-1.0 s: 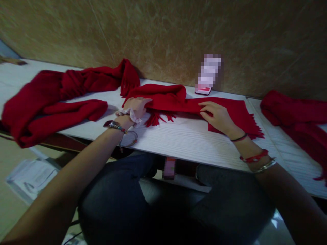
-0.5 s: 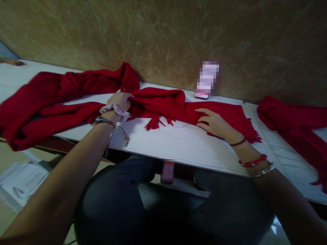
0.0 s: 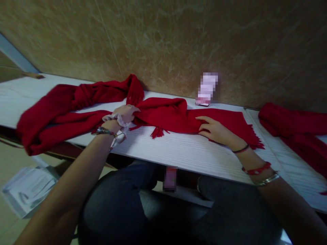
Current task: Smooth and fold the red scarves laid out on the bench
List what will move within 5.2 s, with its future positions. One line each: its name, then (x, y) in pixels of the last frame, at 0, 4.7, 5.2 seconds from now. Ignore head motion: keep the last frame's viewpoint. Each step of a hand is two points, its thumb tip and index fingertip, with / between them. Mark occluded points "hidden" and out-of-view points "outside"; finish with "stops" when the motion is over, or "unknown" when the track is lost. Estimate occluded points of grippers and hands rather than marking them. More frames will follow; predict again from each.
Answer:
red fringed scarf: (186, 120) (181, 121) (198, 127)
right hand: (199, 131)/(198, 133) (191, 126)/(185, 113) (226, 130)/(218, 124)

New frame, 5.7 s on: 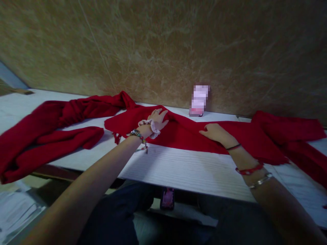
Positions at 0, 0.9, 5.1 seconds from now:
left hand: (167, 122)/(167, 112) (166, 132)/(172, 121) (184, 143)/(187, 136)
right hand: (202, 130)/(205, 132) (201, 136)/(197, 128) (205, 152)/(203, 154)

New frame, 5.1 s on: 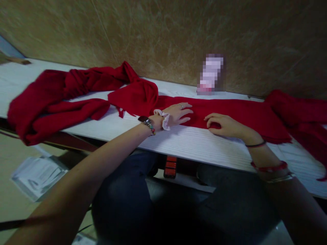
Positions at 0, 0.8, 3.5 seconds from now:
right hand: (209, 128)/(207, 130) (203, 121)/(202, 111) (193, 127)/(188, 116)

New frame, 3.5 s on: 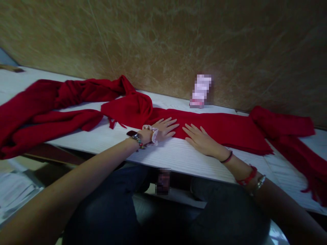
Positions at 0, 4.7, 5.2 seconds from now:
red fringed scarf: (184, 122) (173, 127) (174, 126)
right hand: (186, 139)/(181, 128) (189, 129)/(187, 122) (189, 129)/(186, 122)

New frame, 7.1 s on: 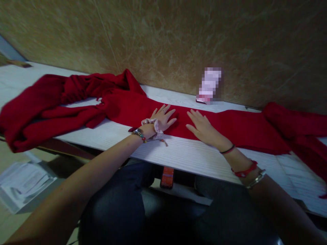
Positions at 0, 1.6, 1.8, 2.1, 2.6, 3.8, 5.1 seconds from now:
right hand: (188, 126)/(187, 114) (190, 135)/(187, 135) (190, 134)/(187, 134) (191, 133)/(189, 136) (191, 140)/(184, 141) (174, 116)/(168, 109) (179, 129)/(177, 119)

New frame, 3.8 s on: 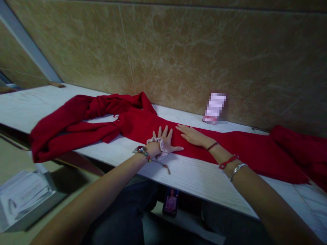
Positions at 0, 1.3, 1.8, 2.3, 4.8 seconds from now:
red fringed scarf: (186, 142) (186, 140) (192, 141) (193, 141) (196, 137)
right hand: (183, 134)/(177, 127) (189, 148)/(186, 138) (199, 148)/(196, 139) (200, 159)/(195, 155) (193, 150)/(191, 153)

